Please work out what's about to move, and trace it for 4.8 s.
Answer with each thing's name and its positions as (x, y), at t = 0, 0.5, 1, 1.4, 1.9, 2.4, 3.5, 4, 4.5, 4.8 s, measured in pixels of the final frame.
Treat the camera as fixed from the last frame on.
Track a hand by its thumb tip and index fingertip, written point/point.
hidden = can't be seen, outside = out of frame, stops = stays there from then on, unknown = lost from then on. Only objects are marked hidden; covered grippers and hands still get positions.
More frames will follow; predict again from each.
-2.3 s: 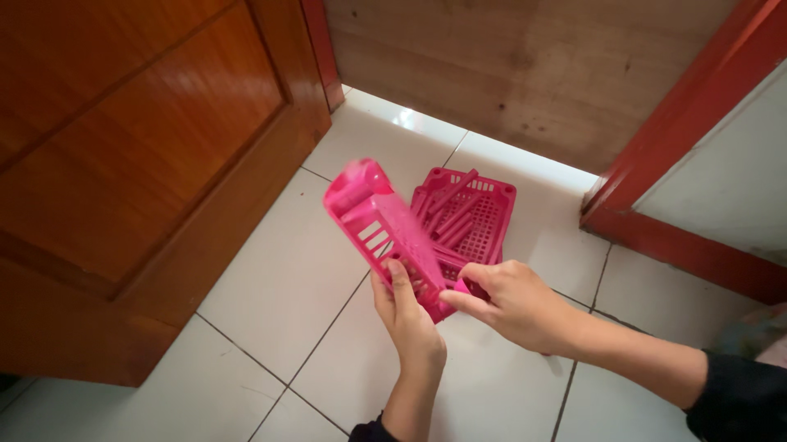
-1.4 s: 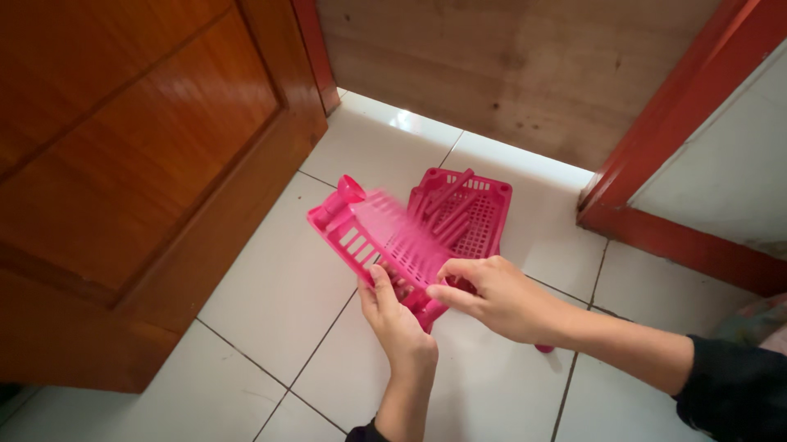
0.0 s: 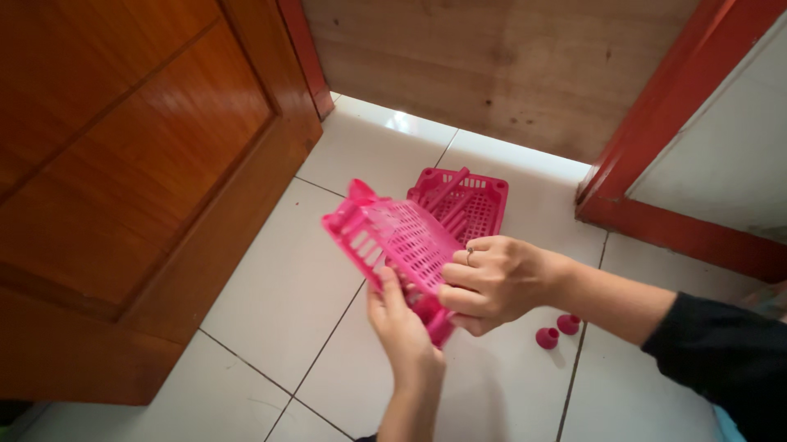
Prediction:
pink perforated plastic tray: (400, 255) (388, 255) (458, 276) (454, 240) (404, 217) (387, 221) (366, 223) (355, 228) (351, 223) (359, 222)
pink cone-shaped plastic foot: hidden hidden (426, 305) (370, 249) (312, 202) (286, 214) (265, 223) (249, 228) (244, 223) (260, 221)
pink cone-shaped plastic foot: (547, 338) (547, 338) (547, 338) (547, 338) (547, 338) hidden (510, 223) (483, 249) (478, 261) (483, 266)
left hand: (379, 269)/(395, 257) (371, 285)/(382, 268) (384, 264)/(398, 259) (327, 283)/(390, 243) (451, 283)/(450, 262) (434, 282)/(437, 267) (426, 286)/(428, 270) (426, 287)/(424, 267) (428, 290)/(425, 269) (427, 293)/(427, 274)
right hand: (447, 308)/(453, 293) (437, 298)/(446, 305) (489, 224)/(505, 227) (523, 201)/(503, 219) (512, 214)/(491, 239) (544, 336)/(540, 333) (509, 245)/(503, 219) (493, 269)/(487, 262) (494, 276)/(456, 248) (484, 292)/(472, 259)

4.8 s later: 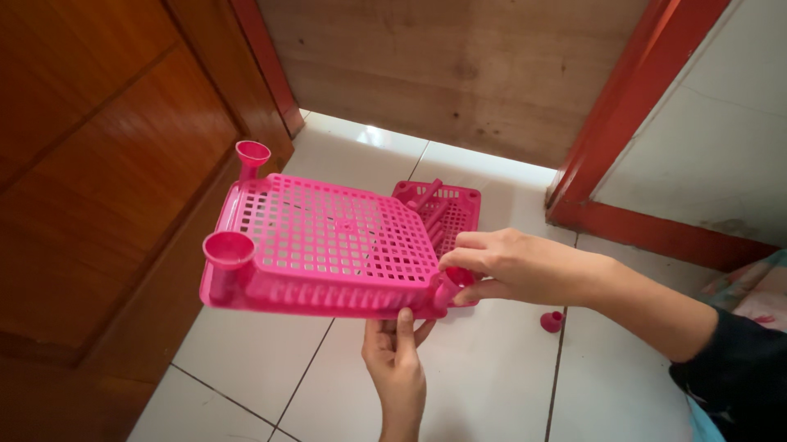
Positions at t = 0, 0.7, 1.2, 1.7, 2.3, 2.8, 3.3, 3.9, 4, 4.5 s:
pink perforated plastic tray: (332, 243) (336, 241) (352, 197) (368, 227) (381, 244) (360, 246) (352, 248) (360, 253) (368, 259) (366, 266)
pink cone-shaped plastic foot: (229, 249) (245, 218) (328, 76) (334, 119) (334, 150) (304, 163) (295, 164) (307, 159) (332, 169) (343, 190)
pink cone-shaped plastic foot: (457, 279) (456, 285) (448, 269) (391, 237) (353, 242) (322, 245) (313, 249) (326, 240) (329, 230) (325, 211)
pink cone-shaped plastic foot: (551, 322) (551, 322) (551, 322) (551, 322) (539, 335) (458, 263) (448, 277) (457, 281) (460, 288) (453, 298)
left hand: (405, 310)/(404, 290) (402, 310)/(401, 291) (420, 308)/(392, 275) (432, 311)/(428, 302) (436, 314)/(430, 304) (419, 311)/(413, 300) (411, 314)/(405, 301) (419, 320)/(413, 306) (416, 320)/(412, 307) (401, 319)/(404, 312)
right hand: (460, 305)/(447, 272) (454, 312)/(445, 284) (451, 270)/(436, 275) (474, 216)/(468, 238) (537, 338)/(531, 318) (474, 272)/(466, 270) (460, 287)/(443, 260) (459, 297)/(459, 275) (459, 300)/(453, 276) (466, 311)/(433, 286)

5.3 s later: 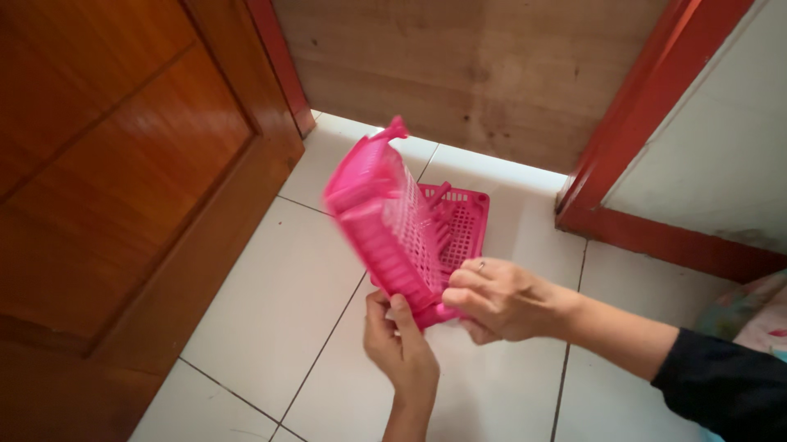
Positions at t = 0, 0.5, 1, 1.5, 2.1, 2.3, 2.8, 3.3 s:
pink perforated plastic tray: (391, 233) (381, 263) (392, 269) (393, 263) (391, 249) (380, 262) (374, 264) (389, 261)
pink cone-shaped plastic foot: (396, 128) hidden hidden hidden hidden (376, 206) hidden hidden
pink cone-shaped plastic foot: (386, 182) (364, 187) (370, 192) (376, 181) (405, 172) (356, 180) (358, 188) (402, 186)
pink cone-shaped plastic foot: (457, 307) (456, 316) (449, 325) (455, 319) (462, 316) (461, 308) (445, 314) hidden
left hand: (396, 297)/(406, 294) (393, 301)/(385, 261) (386, 288)/(391, 256) (394, 285)/(403, 249) (421, 294)/(422, 271) (391, 288)/(395, 251) (395, 285)/(392, 259) (431, 304)/(417, 279)
right hand: (460, 317)/(448, 299) (458, 295)/(460, 301) (447, 310)/(452, 294) (455, 291)/(463, 304) (442, 283)/(451, 316) (445, 313)/(452, 289) (453, 287)/(462, 294) (462, 313)/(471, 306)

